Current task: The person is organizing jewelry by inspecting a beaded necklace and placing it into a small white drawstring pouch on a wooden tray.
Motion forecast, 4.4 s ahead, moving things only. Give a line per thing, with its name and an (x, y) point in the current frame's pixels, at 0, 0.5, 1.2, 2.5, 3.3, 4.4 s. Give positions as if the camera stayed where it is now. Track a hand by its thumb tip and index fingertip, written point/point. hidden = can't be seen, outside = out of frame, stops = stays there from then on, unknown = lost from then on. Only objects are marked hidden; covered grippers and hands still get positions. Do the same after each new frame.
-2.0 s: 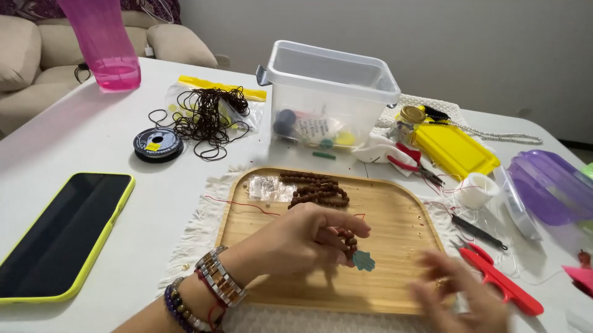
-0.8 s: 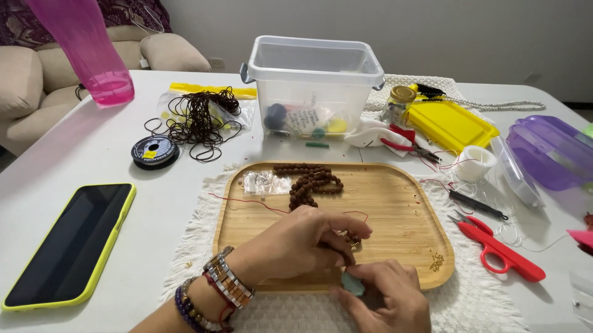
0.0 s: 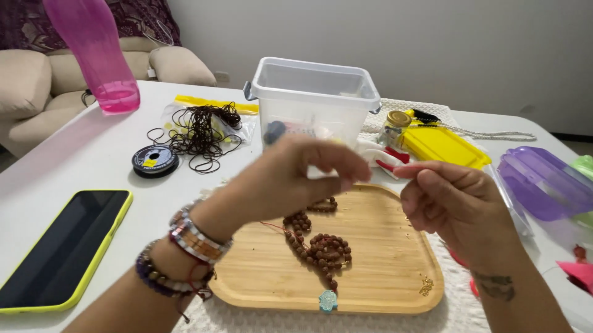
brown beaded necklace with turquoise pendant: (317, 242) (307, 233) (304, 237) (314, 212) (301, 227) (300, 223)
red thread snips: (475, 282) (475, 282) (475, 282) (475, 282) (481, 240) (352, 260)
red thread: (375, 171) (270, 227) (351, 181) (390, 224) (372, 221) (377, 222)
left hand: (348, 184)/(366, 179) (251, 227)/(255, 221) (320, 150)/(315, 155) (339, 258)/(345, 257) (321, 243)/(343, 219) (323, 253)/(351, 226)
right hand: (421, 177)/(399, 172) (381, 187)/(372, 190) (373, 143)/(365, 148) (438, 202)/(438, 212) (486, 260)/(494, 220) (351, 253)/(351, 273)

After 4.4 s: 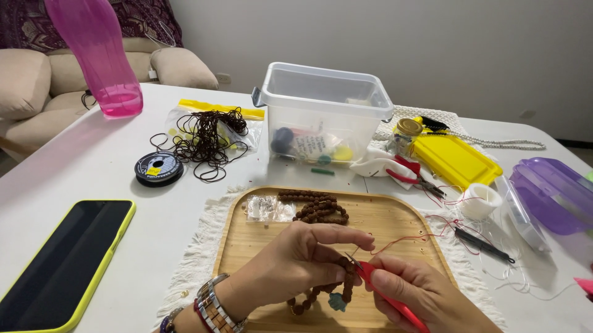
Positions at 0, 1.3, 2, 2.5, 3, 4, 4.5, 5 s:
brown beaded necklace with turquoise pendant: (322, 245) (325, 246) (354, 235) (379, 173) (347, 215) (336, 264) (318, 267) (339, 280)
red thread snips: (387, 294) (518, 279) stops
red thread: (398, 240) (428, 231) stops
left hand: (343, 274)/(373, 245) (356, 284)/(367, 266) (299, 160)/(310, 152) (220, 109)/(227, 106) (370, 123)/(364, 133) (317, 299)/(332, 303) (241, 281)/(245, 256) (240, 204)/(251, 202)
right hand: (371, 272)/(370, 293) (460, 243)/(475, 197) (572, 148)/(550, 138) outside/(584, 150) (385, 179)/(375, 154) (436, 261)/(423, 238) (340, 302)/(322, 288) (275, 229)/(262, 228)

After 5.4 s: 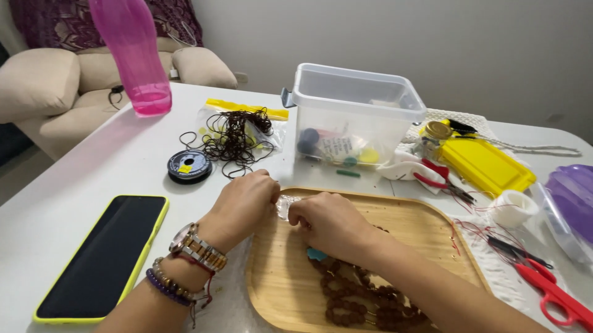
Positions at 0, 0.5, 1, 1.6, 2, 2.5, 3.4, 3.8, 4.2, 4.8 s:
small clear plastic box of beads: (563, 227) (563, 227) (563, 227) outside outside (552, 217) (374, 225) (379, 225) (360, 226) (329, 237)
small clear bag of metal findings: (287, 206) (302, 205) (318, 204) (318, 204) (318, 204) (318, 204) (318, 204) (318, 204) hidden hidden
left hand: (270, 207)/(271, 206) (319, 197)/(322, 196) (327, 205)/(332, 192) (338, 224)/(343, 214) (389, 238)/(396, 216) (481, 227)/(485, 198) (366, 222)/(363, 188) (363, 217)/(375, 195) (351, 195)/(340, 196) (326, 172)/(317, 155)
right hand: (305, 228)/(296, 224) (323, 186)/(310, 188) (512, 196)/(527, 175) outside outside (574, 227)/outside (385, 234)/(377, 219) (388, 236)/(376, 211) (403, 226)/(403, 191) (314, 228)/(321, 201)

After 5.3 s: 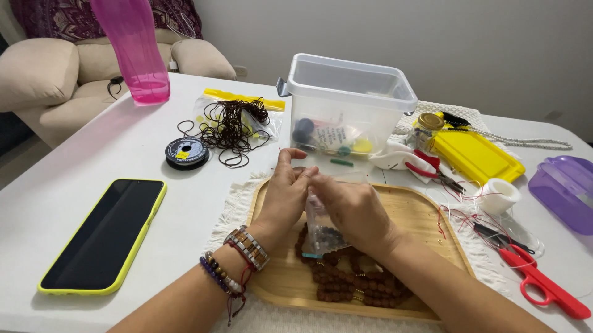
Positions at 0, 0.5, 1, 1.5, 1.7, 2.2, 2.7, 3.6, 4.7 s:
small clear plastic box of beads: (326, 222) (334, 215) (339, 211) (338, 216) (339, 214) (339, 198) (351, 188) (351, 220) (388, 32)
left hand: (312, 168)/(305, 156) (316, 170)/(306, 155) (313, 171)/(307, 153) (318, 170)/(311, 151) (314, 167)/(308, 152) (314, 160)/(312, 149) (324, 193)/(330, 175) (337, 219)/(341, 197) (278, 145)/(277, 134)
right hand: (310, 188)/(306, 184) (324, 150)/(321, 143) (296, 161)/(292, 153) (313, 145)/(310, 163) (326, 143)/(307, 161) (361, 211)/(364, 152) (373, 200)/(374, 157) (366, 221)/(361, 201) (416, 47)/(418, 3)

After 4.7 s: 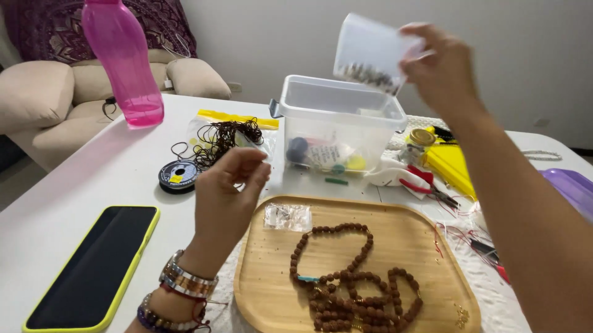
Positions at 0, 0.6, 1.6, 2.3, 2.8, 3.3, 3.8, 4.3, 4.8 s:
brown beaded necklace with turquoise pendant: (354, 282) (354, 282) (369, 291) (367, 281) stops
small clear plastic box of beads: (373, 56) (339, 148) stops
small clear bag of metal findings: (288, 217) (288, 217) (288, 217) (292, 213) (286, 190) (263, 181) (257, 165) (292, 180) (294, 183)
left hand: (268, 168)/(266, 157) (275, 176)/(275, 171) (272, 223)/(280, 203) (275, 228)/(275, 214) (285, 208)/(295, 192) (269, 175)/(270, 169) (269, 173)/(263, 169) (300, 193)/(295, 196) (312, 205)/(310, 203)
right hand: (403, 65)/(403, 24) (366, 91)/(355, 82) (330, 237)/(322, 231) (307, 213)/(309, 214) (288, 166)/(274, 169) (301, 211)/(295, 208) (281, 219)/(279, 219) (310, 186)/(312, 185) (313, 186)/(312, 188)

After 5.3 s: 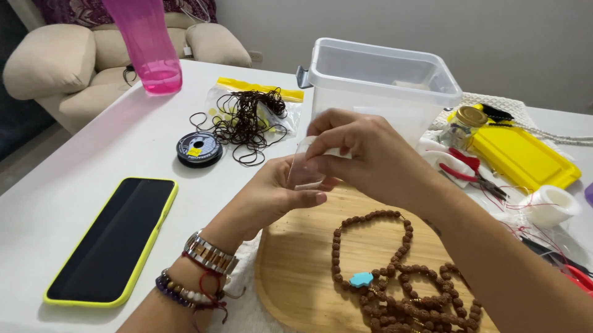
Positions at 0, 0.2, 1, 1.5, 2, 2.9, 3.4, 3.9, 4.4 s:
small clear bag of metal findings: (307, 166) (301, 163) (274, 142) (289, 153) (305, 166) (272, 138) (319, 186) (321, 192) (307, 148)
left hand: (328, 198)/(334, 171) (322, 188)/(317, 177) (306, 166)/(294, 161) (314, 180)/(305, 171) (328, 196)/(318, 185) (304, 162)/(296, 156) (335, 221)/(333, 210) (340, 228)/(337, 212) (300, 153)/(310, 152)
right hand: (307, 165)/(307, 167) (303, 162)/(296, 166) (291, 198)/(286, 195) (320, 136)/(322, 133) (322, 143)/(312, 141) (307, 191)/(312, 193) (337, 170)/(340, 173) (331, 177)/(325, 179) (344, 168)/(337, 141)

